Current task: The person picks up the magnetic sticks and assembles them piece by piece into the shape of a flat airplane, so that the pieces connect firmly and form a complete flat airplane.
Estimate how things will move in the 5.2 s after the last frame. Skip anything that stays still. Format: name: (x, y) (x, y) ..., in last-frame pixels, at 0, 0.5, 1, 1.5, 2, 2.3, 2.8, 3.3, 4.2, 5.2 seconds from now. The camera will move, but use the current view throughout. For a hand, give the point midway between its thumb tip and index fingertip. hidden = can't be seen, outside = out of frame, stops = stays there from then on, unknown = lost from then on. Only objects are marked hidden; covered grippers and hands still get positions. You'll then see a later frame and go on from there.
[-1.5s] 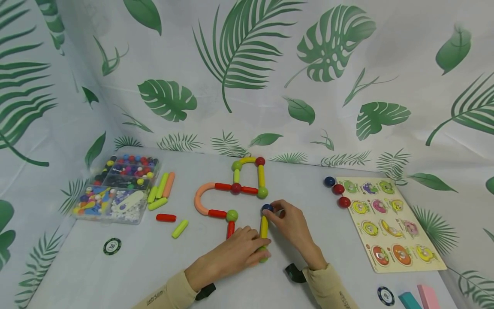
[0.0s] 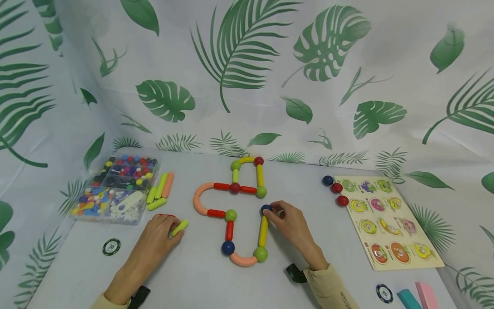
short lime magnetic stick: (179, 227) (200, 217) (240, 208) (249, 212) (250, 212) (249, 213) (247, 216) stops
left hand: (190, 228) (210, 218) (249, 210) (258, 213) (259, 214) (254, 214) (246, 217) (246, 218) (200, 188) (178, 192)

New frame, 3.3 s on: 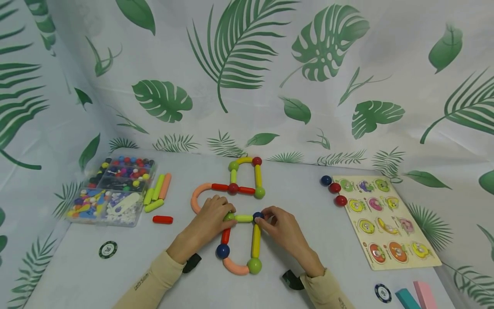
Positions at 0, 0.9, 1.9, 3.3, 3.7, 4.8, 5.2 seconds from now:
long peach magnetic stick: (165, 187) (165, 187) (167, 185) (273, 217) (284, 238) stops
left hand: (244, 219) (197, 189) (176, 193) (271, 221) (283, 240) (236, 214) (240, 218)
right hand: (267, 218) (268, 218) (270, 215) (304, 205) (305, 204) (295, 225) (289, 237)

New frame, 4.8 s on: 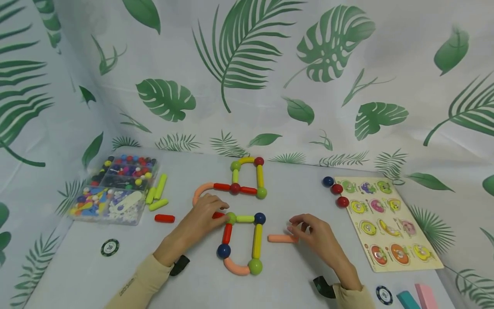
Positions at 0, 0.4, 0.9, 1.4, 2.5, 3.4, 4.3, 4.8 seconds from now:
long peach magnetic stick: (283, 239) (283, 238) (287, 222) (282, 205) (279, 204) stops
long lime magnetic stick: (161, 186) (161, 186) (161, 186) (161, 186) hidden (164, 183) (251, 200) (283, 237)
left hand: (238, 214) (242, 218) (242, 218) (242, 218) (196, 184) (172, 186) (257, 203) (289, 237)
right hand: (297, 225) (291, 238) (296, 223) (291, 206) (290, 207) (294, 208) (296, 207) (299, 205)

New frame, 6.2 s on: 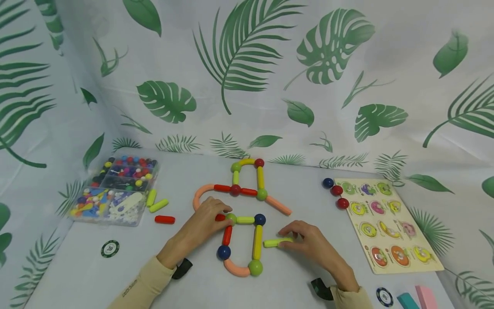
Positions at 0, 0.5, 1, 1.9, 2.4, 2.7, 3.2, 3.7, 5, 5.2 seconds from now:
long lime magnetic stick: (278, 242) (281, 228) (279, 220) stops
red magnetic ball: (342, 203) (342, 203) (342, 203) (342, 203) (342, 203) (342, 203) (338, 204) (318, 208) (296, 216) (296, 216)
right hand: (287, 238) (290, 231) (288, 222) (309, 210) (356, 200) (355, 200) (347, 202) (325, 208) (305, 216) (304, 217)

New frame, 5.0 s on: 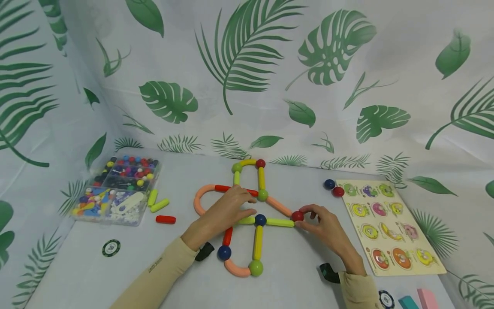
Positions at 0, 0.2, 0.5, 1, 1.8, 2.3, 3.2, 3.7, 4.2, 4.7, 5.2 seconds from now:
short red magnetic stick: (165, 220) (165, 220) (165, 220) (165, 220) (165, 220) (165, 220) (165, 220) (164, 220) (164, 221) (218, 211) (283, 229)
left hand: (264, 208) (278, 204) (287, 206) (288, 204) (291, 222) (287, 220) (280, 213) (214, 207) (179, 221) (232, 214) (292, 233)

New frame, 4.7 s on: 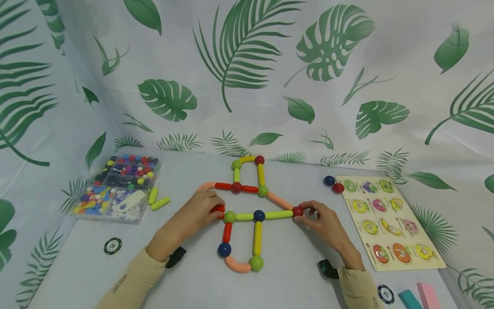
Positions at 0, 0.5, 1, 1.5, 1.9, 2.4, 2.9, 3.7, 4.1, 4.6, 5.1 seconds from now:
short red magnetic stick: (218, 209) (283, 226) (289, 238) (283, 236) (283, 236) (282, 235) (290, 231) (306, 223) (302, 223) stops
left hand: (232, 212) (292, 229) (297, 240) (287, 222) (257, 213) (252, 218) (251, 218) (250, 218) (246, 218) (221, 203) (172, 203)
right hand: (305, 213) (305, 213) (305, 213) (306, 213) (304, 213) (291, 234) (297, 234) (312, 224) (308, 224) stops

